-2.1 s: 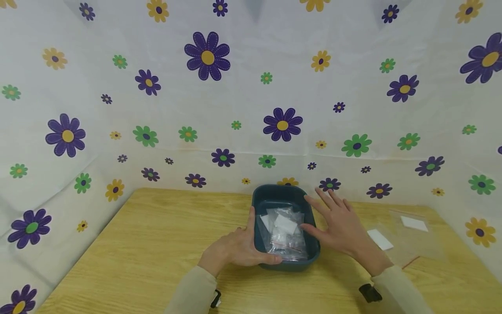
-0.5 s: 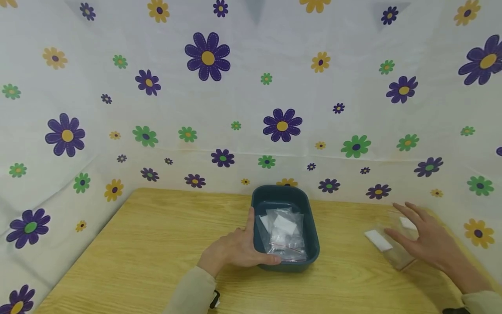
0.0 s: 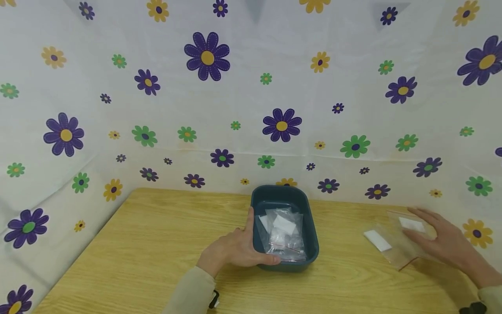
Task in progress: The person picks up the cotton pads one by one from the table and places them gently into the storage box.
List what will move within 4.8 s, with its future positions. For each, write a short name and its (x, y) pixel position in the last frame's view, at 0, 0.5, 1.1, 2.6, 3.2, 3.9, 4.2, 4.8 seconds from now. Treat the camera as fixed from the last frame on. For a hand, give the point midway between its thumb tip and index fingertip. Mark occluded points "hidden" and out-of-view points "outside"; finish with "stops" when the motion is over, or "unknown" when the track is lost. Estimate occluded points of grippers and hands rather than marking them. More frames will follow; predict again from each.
clear zip bag with white cotton pad: (415, 233) (414, 231) (410, 230) (379, 218) (352, 221) (327, 214) (315, 212) (296, 217)
right hand: (401, 216) (404, 223) (404, 231) (377, 218) (353, 223) (330, 215) (318, 213) (301, 216)

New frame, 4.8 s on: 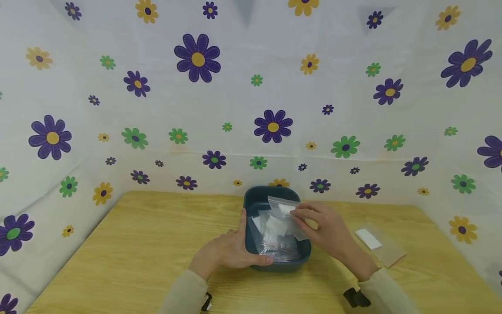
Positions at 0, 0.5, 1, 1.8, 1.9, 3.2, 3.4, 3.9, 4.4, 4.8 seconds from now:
clear zip bag with white cotton pad: (287, 217) (280, 220) (278, 219) (269, 226) (269, 227) (273, 228) stops
right hand: (293, 216) (286, 217) (282, 214) (276, 218) (276, 218) (352, 216) (361, 219) (371, 232) (371, 240) (367, 239)

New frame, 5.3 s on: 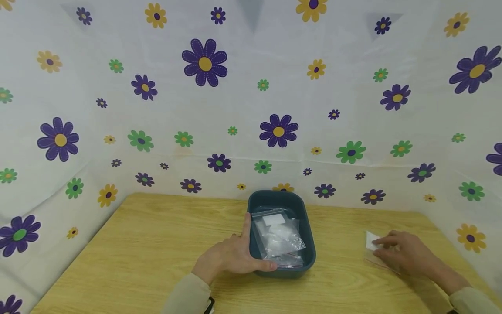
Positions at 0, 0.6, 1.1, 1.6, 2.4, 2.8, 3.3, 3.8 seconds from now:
red-striped zip bag with white cotton pad: (377, 249) (373, 241) (365, 231) (350, 224) (314, 218) (300, 218) (287, 223) hidden
right hand: (370, 247) (371, 238) (362, 228) (347, 220) (315, 215) (301, 217) (289, 219) unknown

